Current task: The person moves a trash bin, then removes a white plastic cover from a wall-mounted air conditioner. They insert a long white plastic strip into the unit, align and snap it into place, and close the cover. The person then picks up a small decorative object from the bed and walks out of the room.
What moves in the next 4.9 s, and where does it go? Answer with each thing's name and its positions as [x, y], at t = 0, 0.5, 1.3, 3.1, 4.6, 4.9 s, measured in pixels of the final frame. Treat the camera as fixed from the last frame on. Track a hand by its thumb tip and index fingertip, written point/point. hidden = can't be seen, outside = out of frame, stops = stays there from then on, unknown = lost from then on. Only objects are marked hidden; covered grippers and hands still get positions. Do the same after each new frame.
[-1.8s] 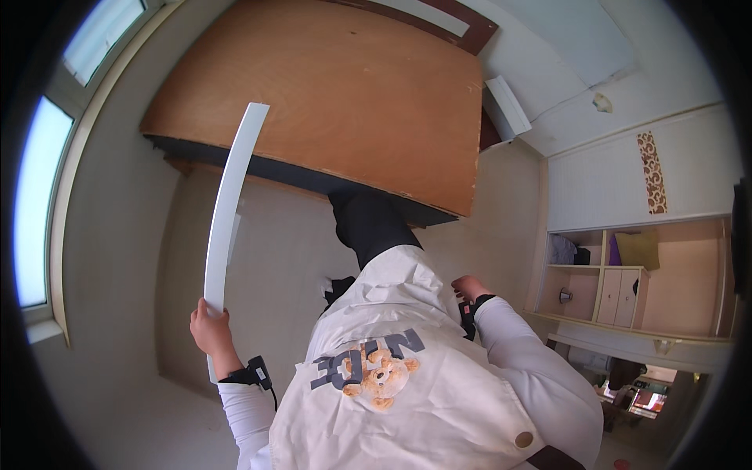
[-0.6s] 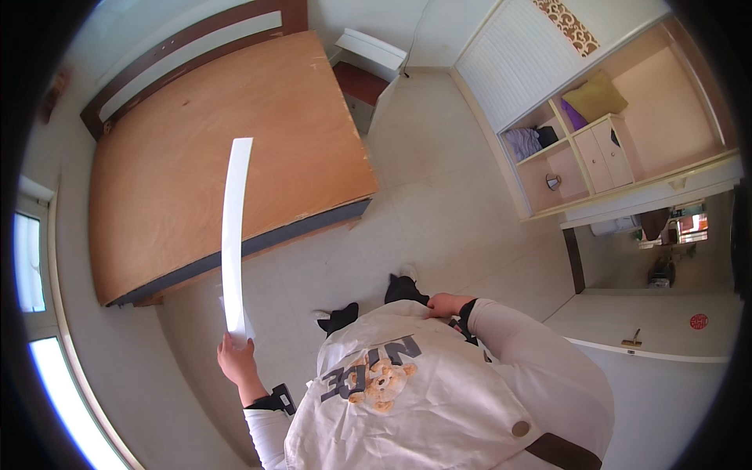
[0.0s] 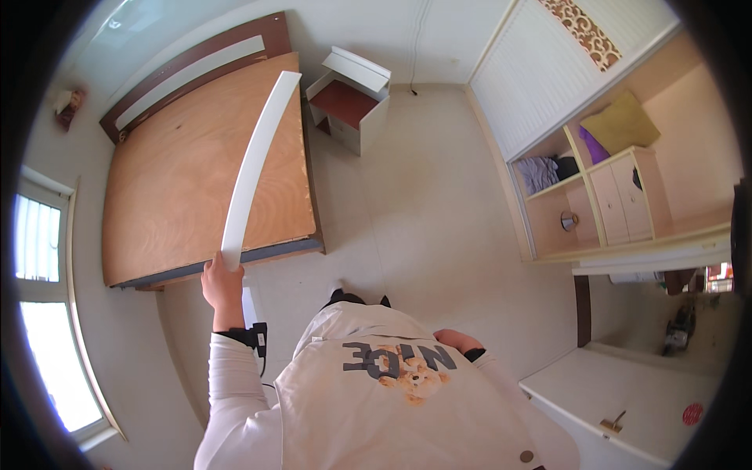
long white plastic louver strip: [244, 194] [241, 129] [218, 123] [223, 85] [168, 101] [111, 109]
left hand: [236, 269]/[222, 258] [240, 173]/[229, 170] [233, 167]/[214, 168] [245, 98]/[228, 102] [209, 66]/[189, 76] [122, 92]/[110, 103]
right hand: [431, 351]/[428, 347] [445, 251]/[440, 251] [408, 102]/[406, 103] [291, 12]/[288, 12] [228, 15]/[225, 14] outside

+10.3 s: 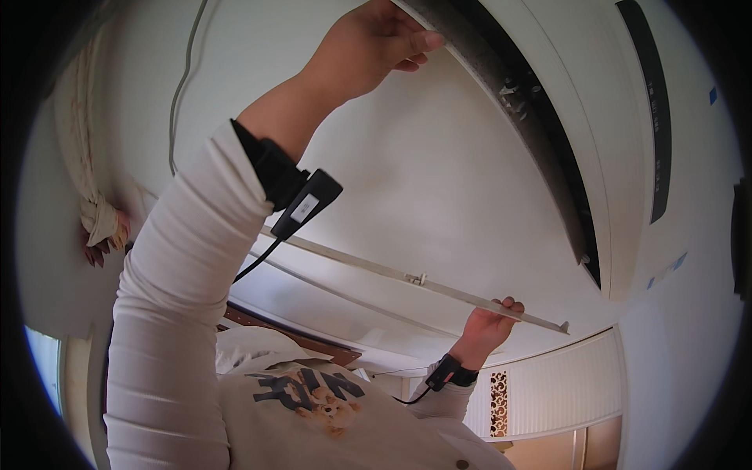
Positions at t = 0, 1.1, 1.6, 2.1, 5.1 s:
long white plastic louver strip: [411, 280] [398, 292] [388, 286] [388, 287] [433, 266]
air conditioner inner vent flap: [508, 106] [501, 89] [522, 77] [548, 92] [572, 249]
left hand: [430, 32]/[420, 26] [444, 18]/[438, 55] [445, 22]/[442, 51] [460, 19]/[451, 47] [414, 78]/[418, 73]
right hand: [520, 314]/[517, 308] [502, 316]/[501, 310] [498, 312]/[495, 303] [497, 311]/[492, 305] [528, 305]/[520, 306]

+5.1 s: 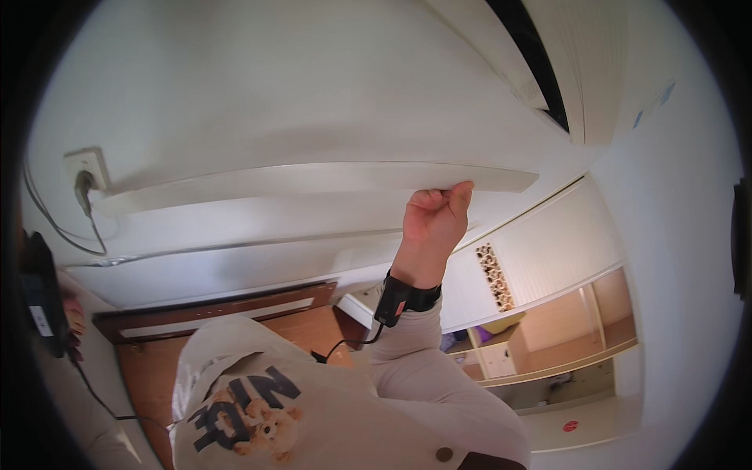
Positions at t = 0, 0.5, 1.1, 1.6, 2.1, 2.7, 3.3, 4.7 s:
long white plastic louver strip: [323, 177] [295, 143] [343, 49] [364, 43] [265, 31] [229, 19] [183, 124] hidden
air conditioner inner vent flap: [499, 47] [504, 63] hidden hidden hidden hidden hidden hidden
right hand: [471, 182]/[460, 187] [493, 154]/[479, 154] [474, 115]/[459, 111] [460, 78]/[433, 73] [439, 139]/[426, 142] [433, 154]/[420, 146] [385, 185]/[370, 176] [176, 362]/[142, 283]

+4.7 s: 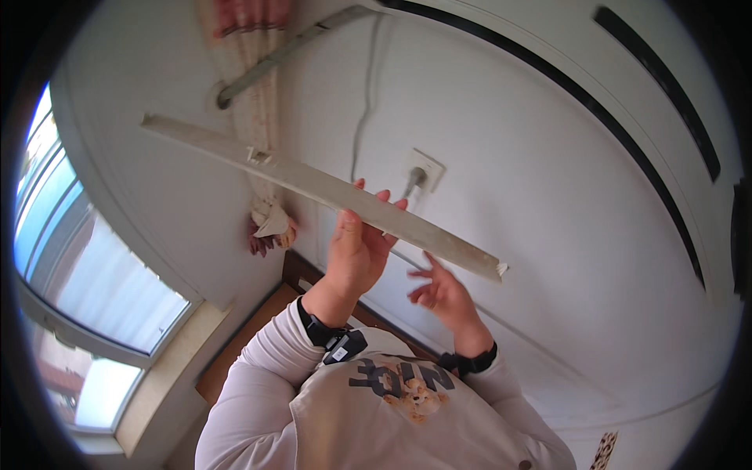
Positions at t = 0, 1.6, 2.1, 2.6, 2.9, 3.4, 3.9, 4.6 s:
long white plastic louver strip: [323, 188] [635, 211] [639, 205] [621, 170] [574, 123] [565, 91] [573, 95] [566, 93]
right hand: [416, 295]/[423, 251] [691, 279]/[680, 253] [696, 281]/[684, 253] [699, 290]/[685, 261] [702, 301]/[692, 268] stops

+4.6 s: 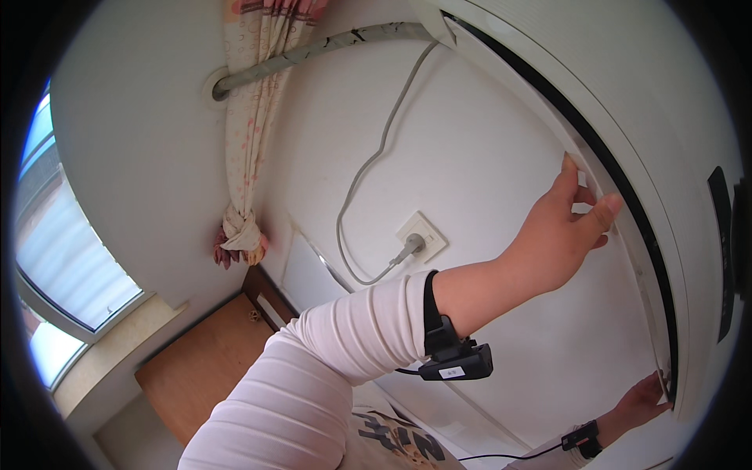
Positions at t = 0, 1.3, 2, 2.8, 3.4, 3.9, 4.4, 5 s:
long white plastic louver strip: [605, 194] [615, 197] [632, 250] [662, 262] [668, 269] [662, 236] [666, 265] [677, 287]
left hand: [617, 197]/[578, 158] [616, 182]/[541, 114] [624, 202]/[556, 116] [655, 233]/[593, 149] [663, 220]/[602, 147] [589, 88]/[569, 85] [586, 87]/[575, 79] [598, 91]/[585, 68]
right hand: [670, 402]/[672, 379] [673, 398]/[668, 371] [669, 396]/[659, 374] [678, 368]/[674, 347] [685, 374]/[680, 343] [678, 377]/[678, 348] [679, 376]/[677, 349] [682, 386]/[684, 357]

